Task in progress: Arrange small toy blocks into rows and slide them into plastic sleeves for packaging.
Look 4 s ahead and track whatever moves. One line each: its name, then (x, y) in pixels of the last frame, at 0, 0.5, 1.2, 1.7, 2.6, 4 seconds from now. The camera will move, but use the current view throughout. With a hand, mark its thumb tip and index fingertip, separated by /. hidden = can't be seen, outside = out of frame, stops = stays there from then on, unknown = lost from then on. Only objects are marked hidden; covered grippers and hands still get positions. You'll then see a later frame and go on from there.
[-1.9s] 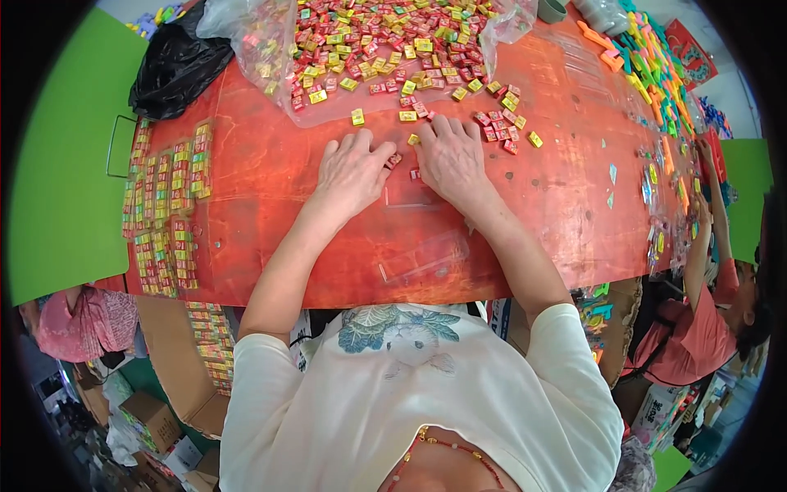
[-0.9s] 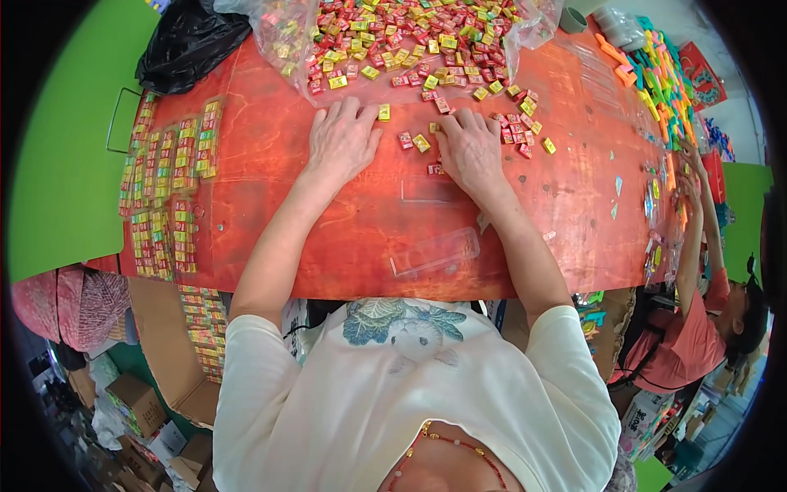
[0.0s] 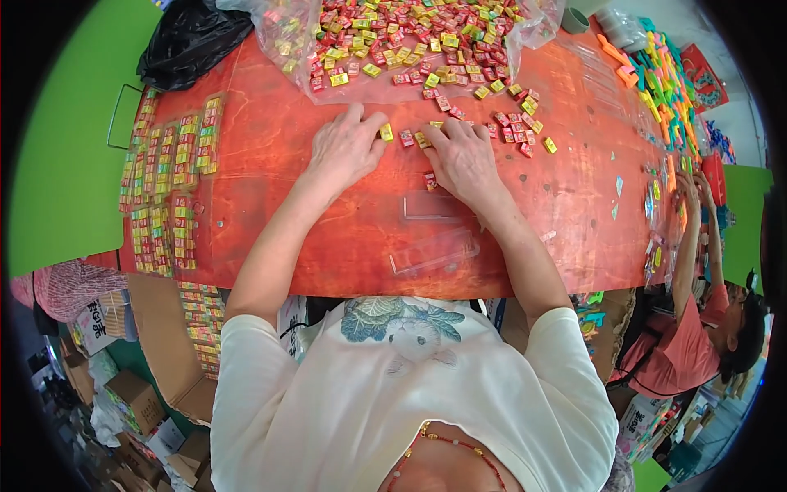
red toy block: (406, 138) (407, 140) (393, 152) hidden hidden hidden
left hand: (381, 140)/(380, 122) (402, 150)/(396, 129) (390, 162)/(387, 140) (396, 154)/(405, 139) (407, 152)/(404, 123) (380, 180)/(365, 138)
right hand: (430, 149)/(425, 129) (454, 139)/(457, 126) (426, 151)/(414, 132) (434, 145)/(428, 130) (431, 138)/(435, 130) (453, 130)/(464, 117)

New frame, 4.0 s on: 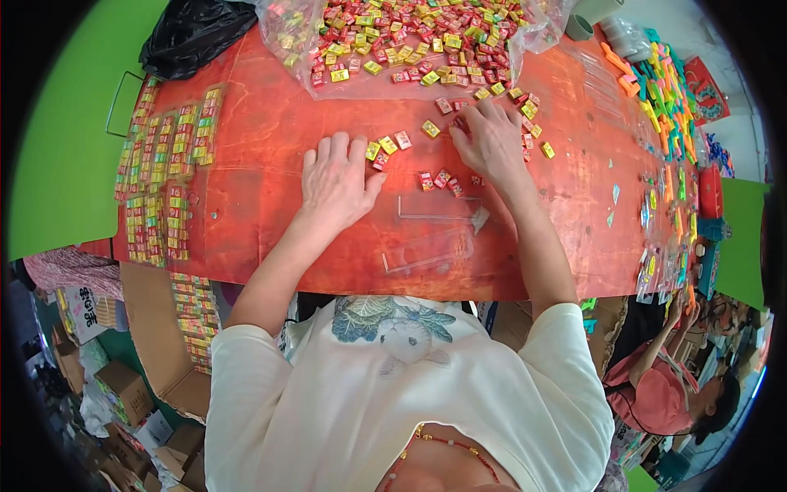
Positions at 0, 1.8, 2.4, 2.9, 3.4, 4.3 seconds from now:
row of red and yellow toy blocks: (386, 146) (372, 154) (387, 149) (393, 145) (399, 141) (403, 143)
left hand: (378, 178)/(365, 135) (369, 165)/(364, 144) (403, 159)/(397, 125) (411, 151)/(408, 124) (402, 148)/(393, 109) (386, 156)/(386, 131)
right hand: (454, 131)/(465, 119) (402, 155)/(393, 131) (432, 149)/(428, 125) (443, 134)/(446, 120) (447, 111)/(447, 99) (419, 148)/(410, 127)

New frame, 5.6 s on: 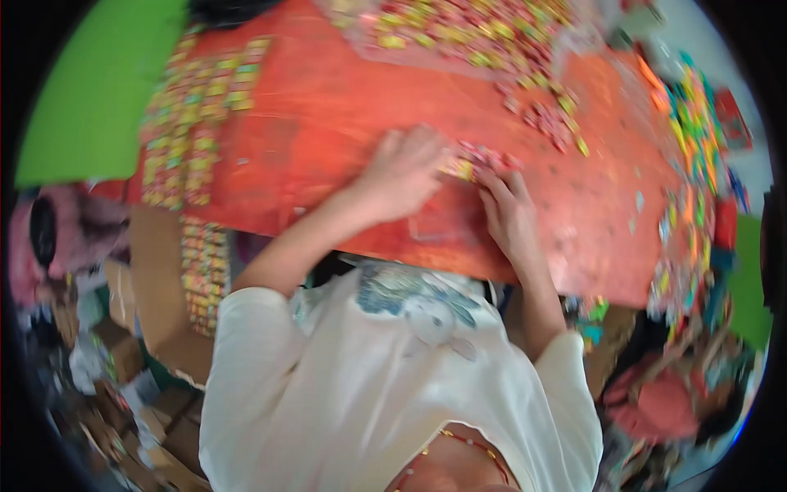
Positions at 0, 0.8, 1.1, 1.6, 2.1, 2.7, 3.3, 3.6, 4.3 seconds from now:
clear plastic sleeve: (448, 166) (237, 156) stops
row of red and yellow toy blocks: (448, 166) (237, 156) stops
red toy block: (468, 149) (468, 149) (468, 149) (454, 140) (453, 138) hidden hidden hidden hidden
left hand: (434, 181)/(450, 143) (261, 163)/(244, 138) (405, 171)/(419, 133) (444, 149)/(443, 132) (434, 52)/(434, 29) (398, 112)/(411, 89) (403, 128)/(412, 104) (409, 127)/(419, 105) (390, 139)/(403, 115)
right hand: (485, 191)/(482, 175) (495, 184)/(495, 167) (505, 184)/(512, 163) (508, 163)/(520, 158) (495, 63)/(512, 46) (487, 123)/(486, 102) (452, 146)/(456, 132) (454, 135)/(463, 124) (429, 131)/(438, 119)

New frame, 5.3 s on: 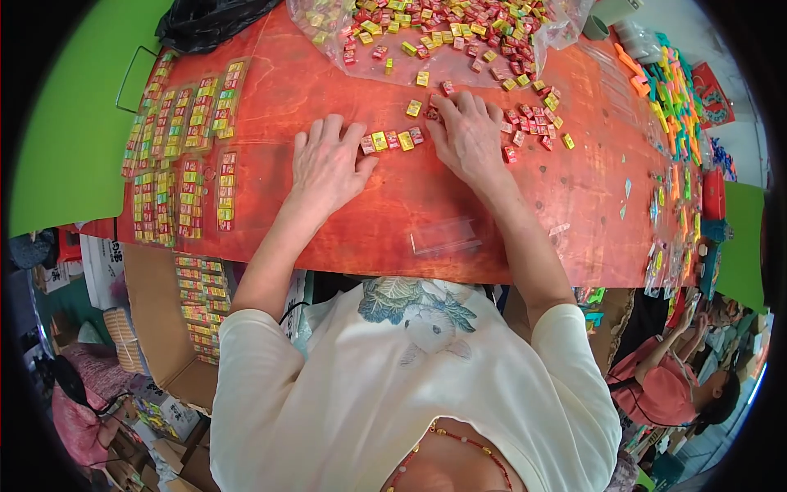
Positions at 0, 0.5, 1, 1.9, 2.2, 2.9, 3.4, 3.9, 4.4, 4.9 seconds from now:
clear plastic sleeve: (445, 236) (445, 236) (445, 237) (416, 214) stops
green toy block: hidden hidden hidden hidden hidden hidden (423, 111) (427, 119) (409, 130) hidden
left hand: (369, 159)/(360, 132) (408, 147)/(403, 123) (359, 169)/(350, 124) (376, 158)/(364, 116) (361, 141)/(347, 116) (320, 131)/(319, 121) (400, 149)/(391, 120) (413, 142)/(410, 120) (378, 155)/(368, 108) (375, 156)/(371, 136)
right hand: (429, 123)/(436, 109) (437, 131)/(429, 110) (445, 233)/(438, 191) (454, 105)/(453, 85) (444, 63)/(443, 53) (504, 39)/(513, 29) (429, 122)/(422, 102) (436, 129)/(424, 108) (431, 136)/(415, 113) (416, 141)/(404, 122)

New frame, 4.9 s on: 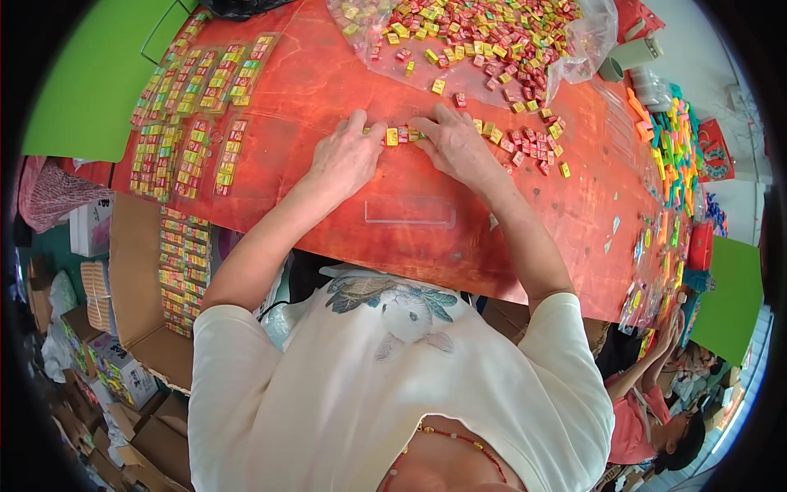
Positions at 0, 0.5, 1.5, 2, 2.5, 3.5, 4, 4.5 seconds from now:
clear plastic sleeve: (229, 156) (229, 156) (229, 156) (229, 156) (193, 157) stops
clear plastic sleeve: (409, 212) (408, 205) (391, 203) (317, 159) (229, 146) (225, 151) (222, 146) (214, 143)
row of red and yellow toy blocks: (229, 156) (229, 156) (229, 156) (229, 156) (193, 157) stops
row of red and yellow toy blocks: (391, 135) (406, 208) (390, 204) (315, 160) (229, 146) (224, 151) (221, 146) (213, 143)
green toy block: hidden hidden (415, 202) (344, 146) (237, 126) (233, 131) (229, 129) (219, 128)
left hand: (378, 150)/(378, 130) (389, 218)/(395, 196) (389, 222)/(396, 185) (320, 179)/(315, 149) (234, 166)/(206, 145) (239, 193)/(227, 179) (240, 191)/(226, 169) (226, 177)/(221, 151)
right hand: (419, 143)/(412, 122) (433, 218)/(430, 197) (432, 208)/(428, 195) stops

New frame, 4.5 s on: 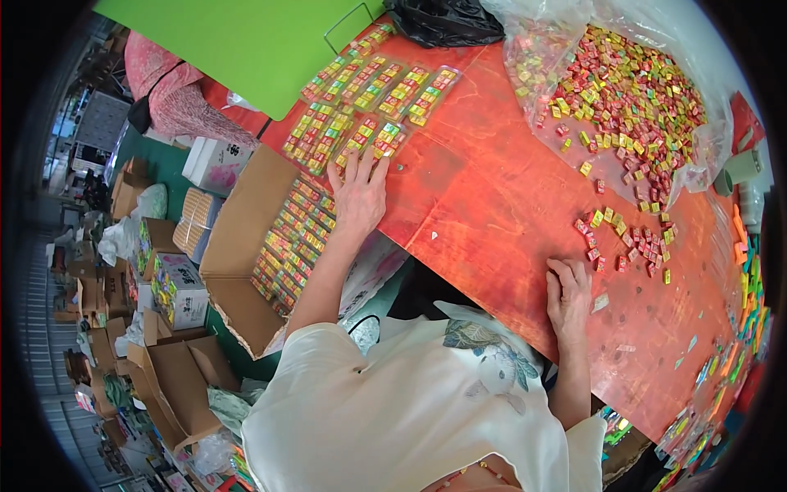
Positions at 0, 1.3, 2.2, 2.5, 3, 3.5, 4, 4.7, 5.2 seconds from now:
yellow toy block: hidden (598, 213) (581, 232) (575, 261) (541, 260) (533, 260) stops
red toy block: hidden hidden (544, 203) (538, 206) (515, 232) (522, 256) stops
left hand: (379, 182)/(383, 157) (571, 213)/(591, 200) (533, 205)/(549, 196) (521, 203)/(538, 197) (502, 240)/(514, 225) (502, 244)/(524, 229) (537, 189)/(547, 176) (531, 168)/(539, 162) (555, 165)/(556, 153)
right hand: (552, 275)/(553, 263) (595, 233)/(608, 211) (578, 236)/(584, 225) (573, 272)/(580, 254) (539, 271)/(545, 253) (544, 274)/(551, 248) (584, 182)/(592, 168) (544, 243)/(545, 226) (571, 246)/(576, 226)

